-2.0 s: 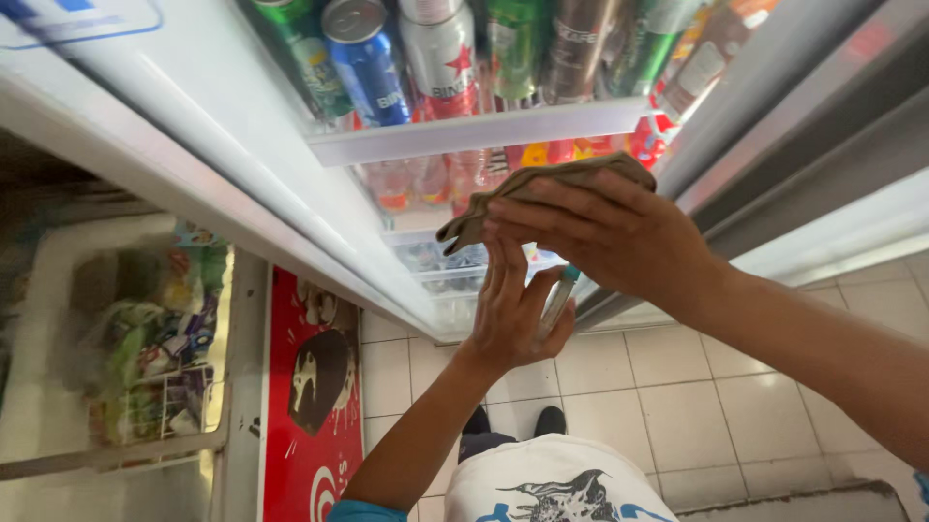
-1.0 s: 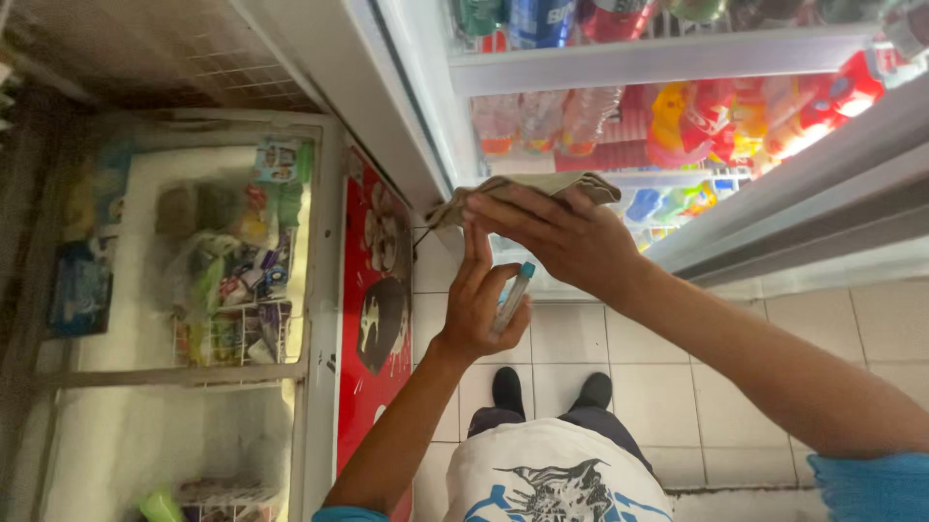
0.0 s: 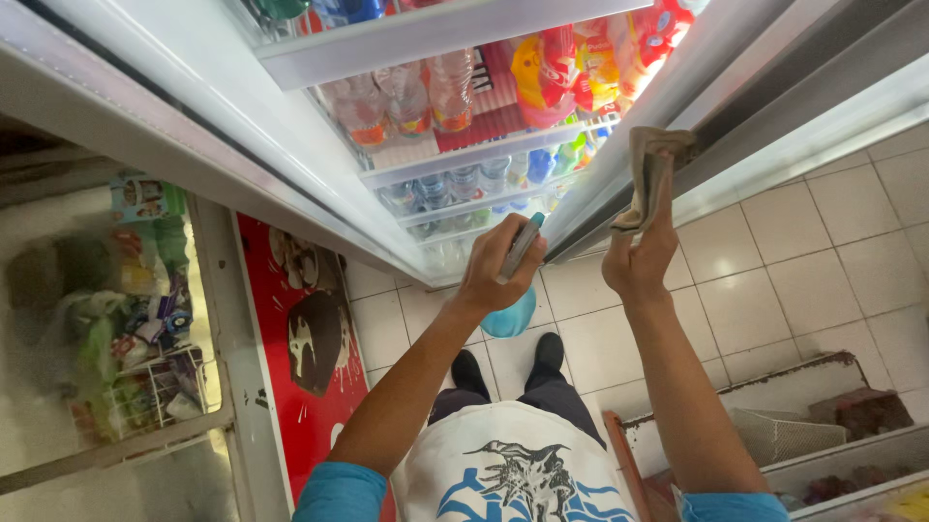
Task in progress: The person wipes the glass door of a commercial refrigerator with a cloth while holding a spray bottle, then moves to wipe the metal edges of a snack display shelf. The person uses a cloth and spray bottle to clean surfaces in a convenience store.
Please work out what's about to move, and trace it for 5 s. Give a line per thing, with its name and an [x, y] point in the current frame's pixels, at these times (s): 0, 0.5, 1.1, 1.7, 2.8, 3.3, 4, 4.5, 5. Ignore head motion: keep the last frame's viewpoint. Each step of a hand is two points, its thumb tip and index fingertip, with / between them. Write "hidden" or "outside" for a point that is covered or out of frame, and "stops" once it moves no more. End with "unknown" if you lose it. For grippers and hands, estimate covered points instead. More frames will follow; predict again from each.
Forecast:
olive-brown cleaning cloth: [652, 171] [519, 186] [530, 176] [638, 144] [659, 180] [618, 175] [619, 178] [540, 235] [593, 212]
blue spray bottle: [512, 287] [452, 266] [435, 267] [452, 284] [532, 295] [528, 291] [543, 282] [493, 311] [493, 323]
left hand: [543, 239]/[533, 239] [451, 242]/[449, 222] [439, 246]/[443, 218] [467, 272]/[467, 247] [543, 288]/[541, 261] [534, 280]/[531, 261] [550, 267]/[546, 245] [502, 295]/[494, 278] [496, 309]/[492, 290]
right hand: [631, 209]/[668, 162] [486, 216]/[486, 188] [491, 207]/[502, 180] [596, 169]/[640, 149] [592, 211]/[639, 186] [565, 220]/[556, 193] [574, 215]/[565, 194] [534, 247]/[499, 243] [541, 224]/[564, 197]

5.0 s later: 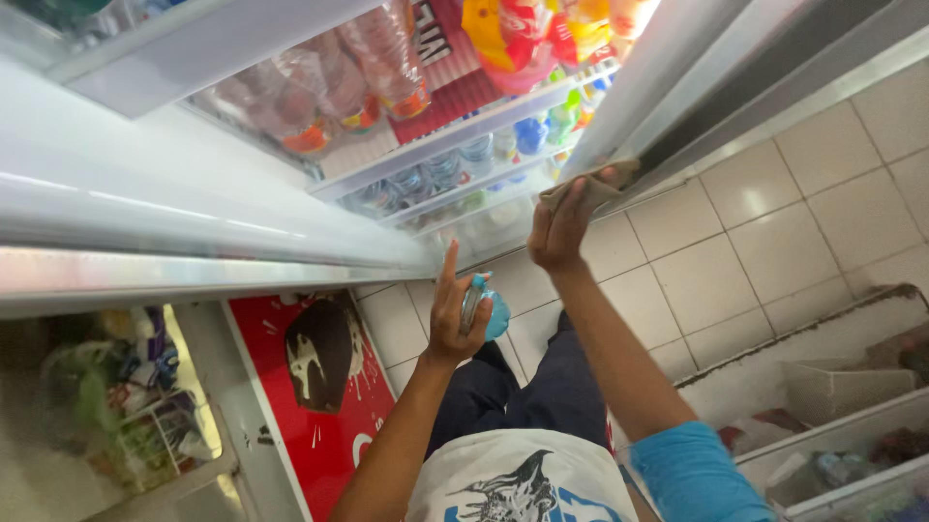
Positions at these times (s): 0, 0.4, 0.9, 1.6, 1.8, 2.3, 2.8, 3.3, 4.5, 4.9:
olive-brown cleaning cloth: [595, 184] [501, 231] [575, 243] [661, 444] [656, 483] outside outside outside outside outside
blue spray bottle: [483, 309] [455, 326] [502, 348] [575, 426] [614, 450] outside outside outside outside outside
left hand: [487, 294]/[483, 273] [458, 311]/[453, 295] [509, 333]/[510, 315] [603, 444]/[629, 434] [636, 468]/[659, 459] outside outside outside outside outside
right hand: [537, 199]/[563, 168] [457, 258]/[472, 234] [565, 281]/[543, 269] [647, 443]/[722, 432] [666, 495]/[708, 485] outside outside outside outside outside

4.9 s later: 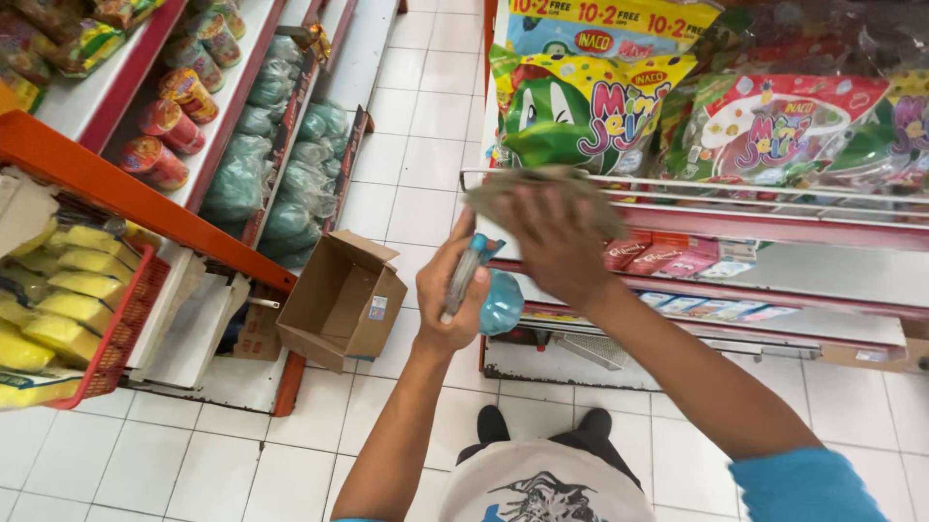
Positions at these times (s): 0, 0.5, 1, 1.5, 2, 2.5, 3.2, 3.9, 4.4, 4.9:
olive-brown cleaning cloth: [543, 194] [789, 219] [717, 236] [711, 251] [830, 264] outside outside [913, 279] outside outside
blue spray bottle: [483, 290] [571, 292] [629, 313] [675, 324] [709, 341] [786, 362] [896, 400] [774, 367] [911, 397] outside
left hand: [487, 265]/[489, 239] [594, 281]/[582, 257] [650, 305]/[644, 276] [694, 309]/[692, 280] [726, 326]/[721, 301] [810, 356]/[810, 330] [921, 393]/outside [794, 360]/[801, 338] outside outside
right hand: [523, 231]/[508, 195] [721, 239]/[769, 211] [684, 264]/[698, 234] [680, 283]/[681, 255] [760, 293]/[814, 262] [888, 305]/outside [903, 343]/outside [842, 305]/[891, 276] outside outside

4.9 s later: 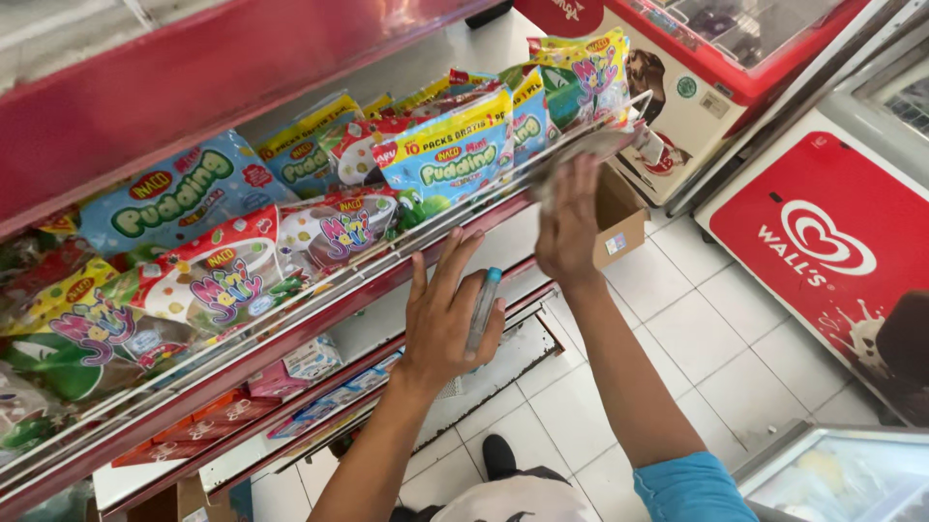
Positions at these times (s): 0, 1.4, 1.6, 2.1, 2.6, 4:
olive-brown cleaning cloth: [584, 154] outside [660, 27] outside outside [594, 15]
blue spray bottle: [483, 312] [566, 291] [579, 276] [583, 279] [577, 289] [307, 469]
left hand: [495, 302]/[488, 281] [595, 253]/[575, 191] [617, 246]/[587, 177] [615, 247]/[581, 183] [606, 266]/[580, 195] [323, 428]/[284, 380]
right hand: [546, 197]/[564, 155] [675, 97]/[755, 2] [609, 153]/[626, 62] [656, 98]/outside [722, 88]/outside [503, 135]/[562, 37]

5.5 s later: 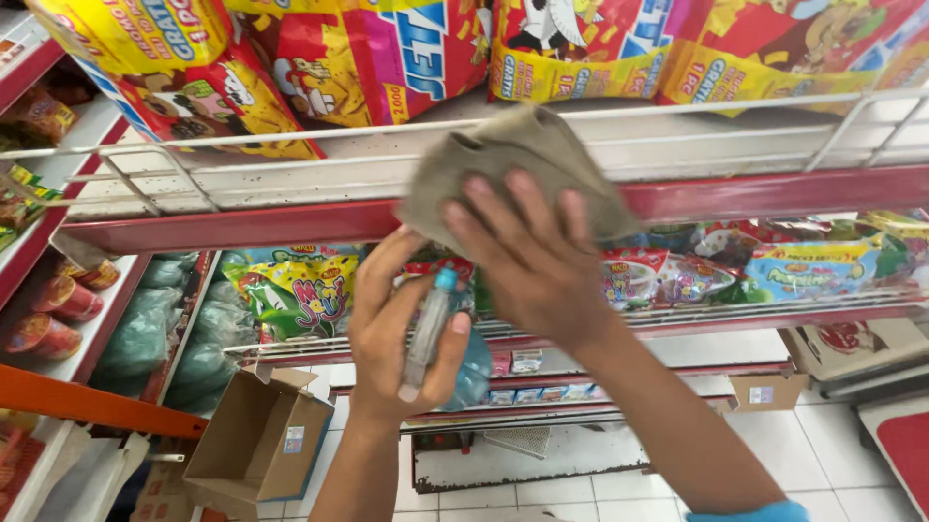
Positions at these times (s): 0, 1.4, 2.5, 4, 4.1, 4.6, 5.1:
olive-brown cleaning cloth: [511, 171] [134, 158] [273, 141] [797, 382] [765, 346] [740, 327] [739, 333]
blue spray bottle: [444, 345] [212, 368] [294, 360] [675, 417] [666, 403] [610, 392] [609, 393]
left hand: [459, 311]/[445, 273] [139, 349]/[181, 302] [263, 330]/[304, 296] [711, 394]/[695, 391] [686, 395]/[677, 380] [625, 384]/[618, 362] [623, 387]/[619, 364]
right hand: [495, 243]/[471, 199] [204, 250]/[74, 222] [286, 232]/[172, 193] [776, 401]/[802, 381] [731, 364]/[769, 344] [709, 326]/[753, 323] [709, 337]/[749, 334]

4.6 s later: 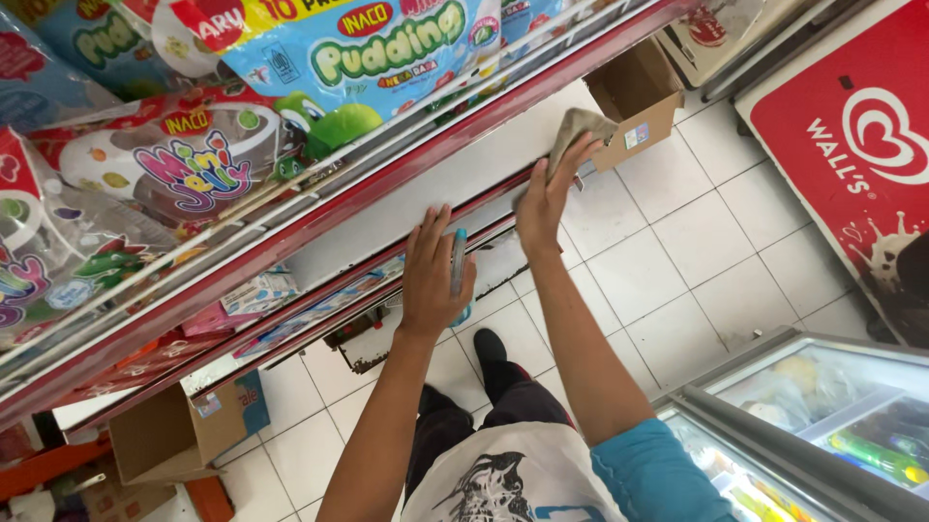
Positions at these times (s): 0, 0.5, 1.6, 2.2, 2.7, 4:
olive-brown cleaning cloth: [575, 142] [577, 149] [469, 218] [383, 283] [252, 354] [440, 239]
blue spray bottle: [459, 273] [459, 274] [387, 317] [359, 361] [248, 424] [425, 314]
left hand: [472, 258]/[459, 237] [471, 262]/[460, 238] [400, 301]/[383, 287] [352, 337]/[338, 322] [226, 401]/[209, 391] [418, 293]/[404, 276]
right hand: [542, 155]/[589, 131] [546, 167]/[589, 143] [464, 258]/[452, 228] [397, 306]/[361, 294] [268, 367]/[221, 359] [456, 258]/[416, 250]

